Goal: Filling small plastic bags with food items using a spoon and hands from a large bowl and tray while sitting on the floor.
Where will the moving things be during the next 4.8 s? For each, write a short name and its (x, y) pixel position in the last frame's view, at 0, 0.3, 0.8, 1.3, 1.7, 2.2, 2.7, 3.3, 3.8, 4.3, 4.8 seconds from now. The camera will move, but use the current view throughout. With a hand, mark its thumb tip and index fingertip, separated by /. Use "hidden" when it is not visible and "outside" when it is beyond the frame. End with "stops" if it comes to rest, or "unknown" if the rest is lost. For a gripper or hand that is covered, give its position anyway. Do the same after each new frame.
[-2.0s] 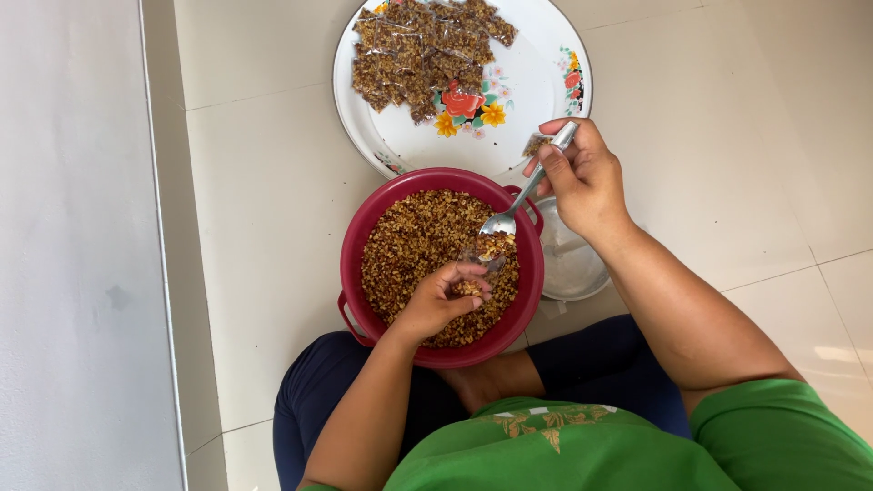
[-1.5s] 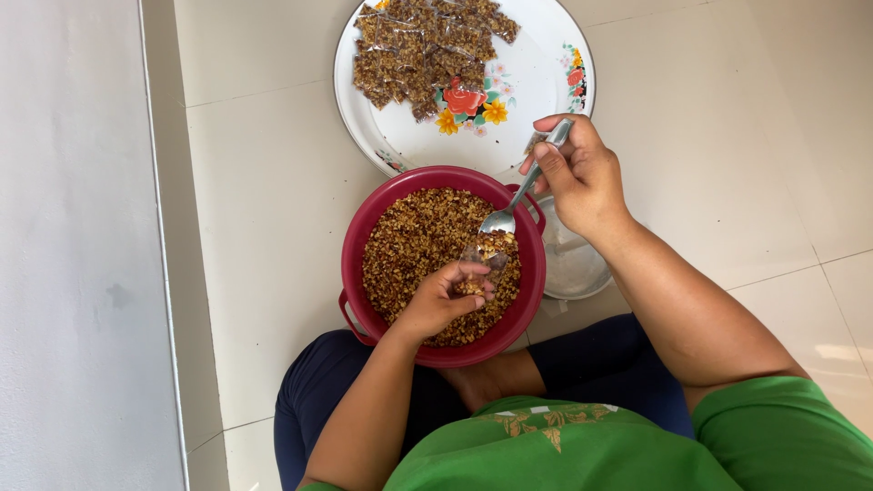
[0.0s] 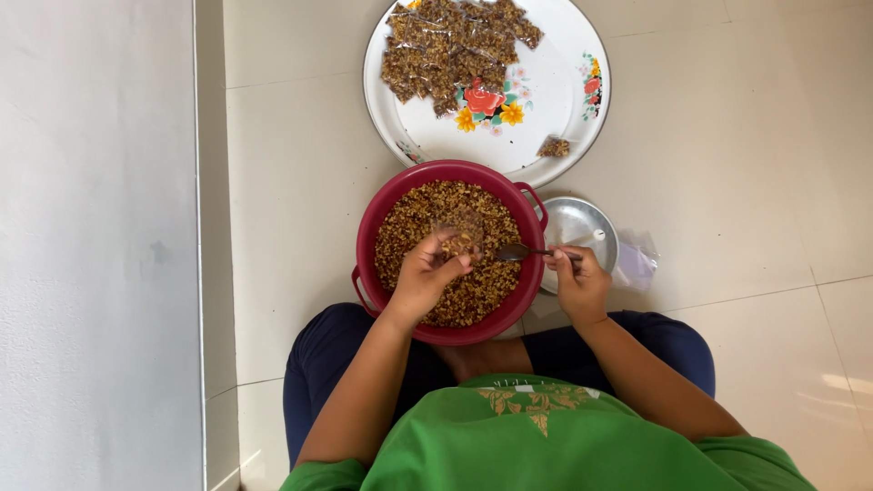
metal spoon: (537, 254) (525, 266) (508, 279) (534, 227) (562, 176) (544, 184) (542, 183) (538, 187) (536, 196) (526, 235) (537, 228)
small clear plastic bag: (458, 237) (460, 241) (457, 241) (446, 246) (458, 257) (463, 260) (466, 263) (473, 265) (477, 264) (482, 263) (466, 249)
left hand: (466, 259)/(463, 236) (464, 261)/(463, 237) (453, 252)/(462, 230) (450, 264)/(452, 239) (460, 277)/(464, 252) (464, 282)/(467, 255) (469, 288)/(470, 257) (475, 291)/(476, 259) (482, 290)/(480, 265) (482, 290)/(482, 261) (464, 264)/(467, 248)
right hand: (559, 251)/(558, 250) (549, 261)/(546, 260) (526, 267)/(524, 266) (566, 210)/(571, 204) (599, 153)/(610, 140) (575, 148)/(587, 131) (568, 148)/(575, 128) (563, 152)/(569, 131) (557, 164)/(562, 141) (539, 235)/(527, 207) (562, 223)/(564, 223)

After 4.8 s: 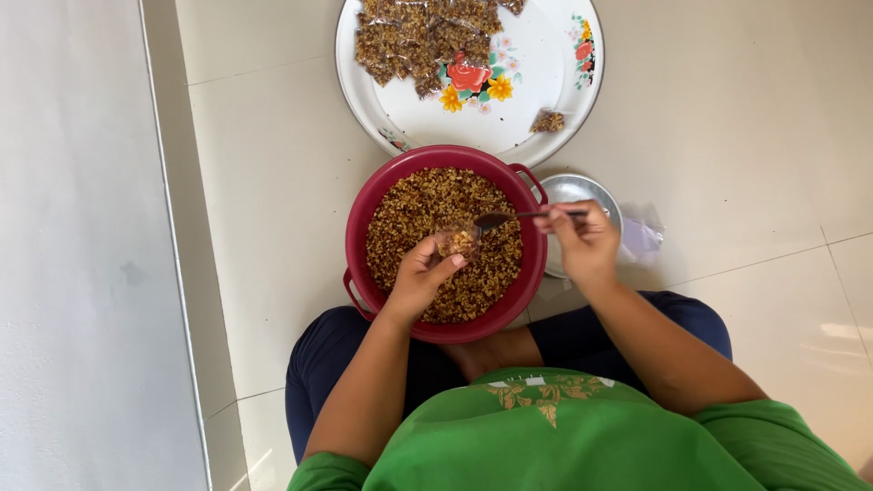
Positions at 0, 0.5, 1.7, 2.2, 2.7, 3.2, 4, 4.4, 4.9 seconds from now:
metal spoon: (529, 214) (495, 249) (559, 167) (536, 172) (526, 178) (513, 222) (502, 267) (514, 273) (514, 273)
small clear plastic bag: (460, 241) (445, 232) (458, 246) (462, 251) (466, 249) (463, 248) (468, 245) (471, 249) (482, 244)
left hand: (458, 257)/(460, 240) (445, 246)/(450, 226) (461, 268)/(459, 237) (469, 276)/(468, 243) (470, 275)/(469, 244) (468, 275)/(464, 241) (467, 268)/(467, 236) stops
right hand: (555, 207)/(557, 207) (514, 237)/(512, 238) (600, 136)/(609, 123) (563, 135)/(571, 112) (553, 141)/(559, 116) (546, 216)/(542, 202) (499, 266)/(504, 237) (479, 237)/(469, 229) (485, 231)/(476, 228)

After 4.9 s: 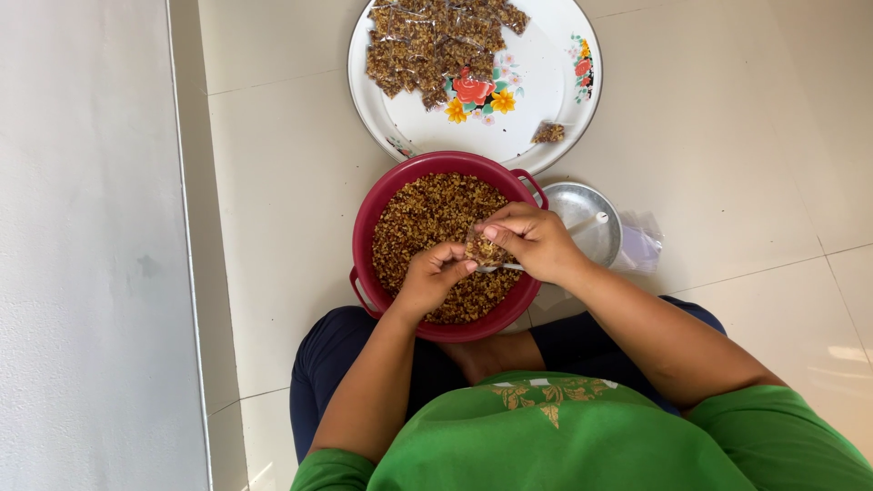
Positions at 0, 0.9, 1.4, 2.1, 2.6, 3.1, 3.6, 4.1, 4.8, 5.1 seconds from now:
small clear plastic bag: (486, 245) (475, 260) (474, 269) (476, 264) (470, 251) (471, 252) (473, 260) (474, 254) (476, 261) (477, 266)
left hand: (477, 268)/(473, 249) (470, 256)/(469, 251) (467, 256)/(461, 243) (471, 259)/(468, 252) (464, 249)/(462, 247) (463, 250)/(459, 248) (481, 275)/(476, 257) (483, 275)/(480, 260) (475, 259)/(473, 244) (474, 258)/(475, 255)
right hand: (488, 231)/(480, 229) (479, 253)/(478, 259) (476, 254)/(476, 262) (479, 248)/(482, 264) (471, 258)/(473, 248) (468, 276)/(480, 268) (479, 252)/(480, 253) (485, 245)/(483, 247) (483, 257)/(480, 253) (482, 261)/(481, 252)

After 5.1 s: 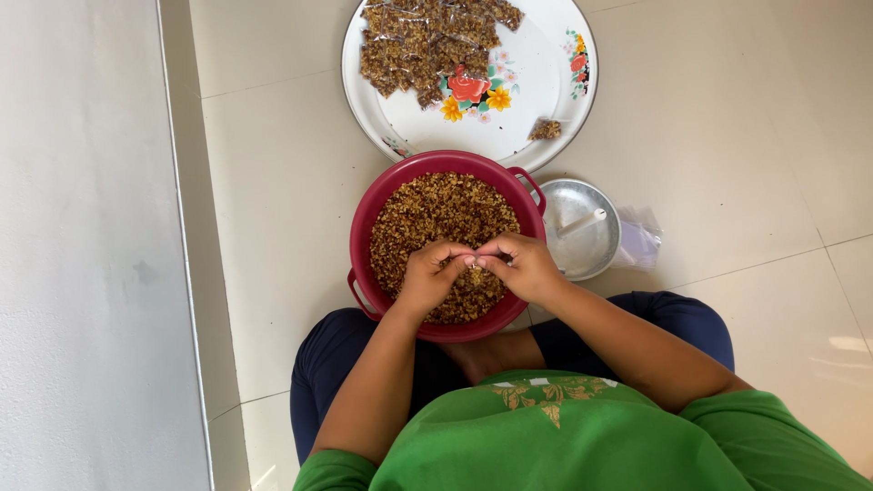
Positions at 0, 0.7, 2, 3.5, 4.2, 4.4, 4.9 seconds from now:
small clear plastic bag: (475, 265) (493, 260) (579, 83) (560, 122) stops
small clear plastic bag: hidden hidden hidden hidden (632, 247) (521, 243) (479, 254)
left hand: (473, 258)/(473, 254) (476, 265)/(481, 262) (438, 257)/(442, 250) (450, 254)/(456, 252) (468, 256)/(479, 252) (505, 250)/(503, 218) (467, 242)/(464, 228)
right hand: (481, 260)/(479, 251) (510, 259)/(508, 263) (594, 124)/(605, 112) (633, 272)/(635, 272) (636, 268)/(629, 271) (547, 276)/(546, 276) (496, 274)/(488, 264)

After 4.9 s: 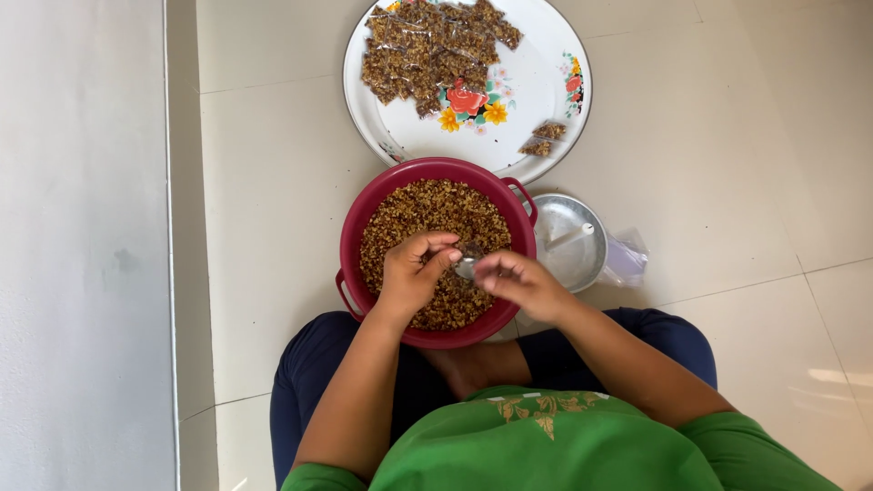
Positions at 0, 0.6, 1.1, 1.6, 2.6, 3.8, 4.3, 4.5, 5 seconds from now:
small clear plastic bag: (469, 262) (467, 301) (471, 302) (468, 305) (476, 293) (475, 275) (472, 266) (470, 265) (471, 258)
left hand: (458, 249)/(456, 235) (466, 263)/(468, 262) (474, 270)/(478, 277) (473, 273)/(478, 277) (492, 316)/(495, 281) (495, 292)/(489, 258) (491, 278)/(483, 245) (490, 273)/(483, 246) (491, 270)/(476, 237)
right hand: (486, 283)/(478, 272) (486, 271)/(477, 257) (489, 281)/(492, 278) (483, 307)/(480, 299) (493, 311)/(481, 300) (496, 295)/(480, 275) (479, 282)/(473, 267) (480, 278)/(474, 264) (491, 267)/(486, 248)

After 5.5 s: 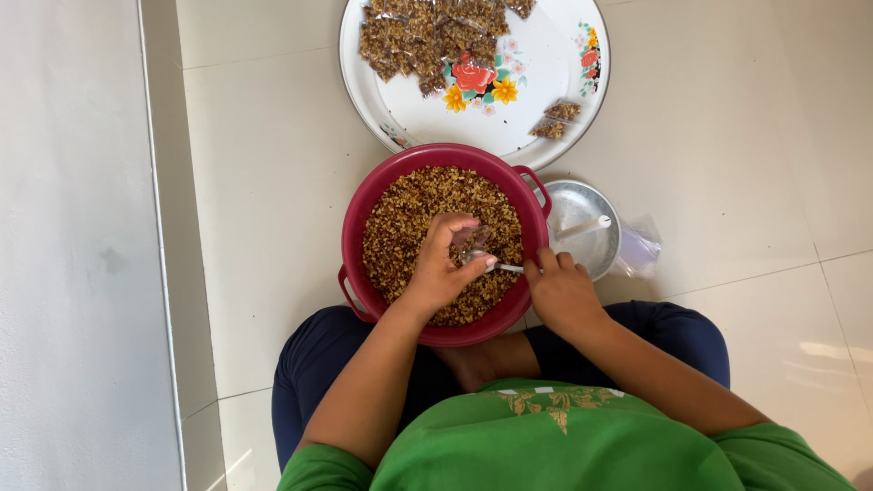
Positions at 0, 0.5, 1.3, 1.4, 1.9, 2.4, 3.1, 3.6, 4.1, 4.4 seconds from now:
metal spoon: (511, 267) (511, 247) (487, 259) (496, 257) (561, 227) (557, 221) (554, 226) stops
small clear plastic bag: (469, 243) (466, 237) (460, 232) (460, 232) (453, 232) (457, 234) stops
left hand: (495, 258)/(476, 224) (488, 251)/(469, 218) (484, 246)/(463, 211) (481, 244)/(461, 211) (475, 241)/(455, 207) (483, 247)/(462, 210) stops
right hand: (538, 278)/(533, 264) (516, 246)/(512, 237) (505, 243)/(497, 247) (516, 237)/(507, 242) (621, 204)/(606, 213) (613, 199)/(599, 207) (603, 205)/(589, 213) (598, 204)/(585, 214) (592, 206)/(578, 216) (588, 210)/(574, 218)

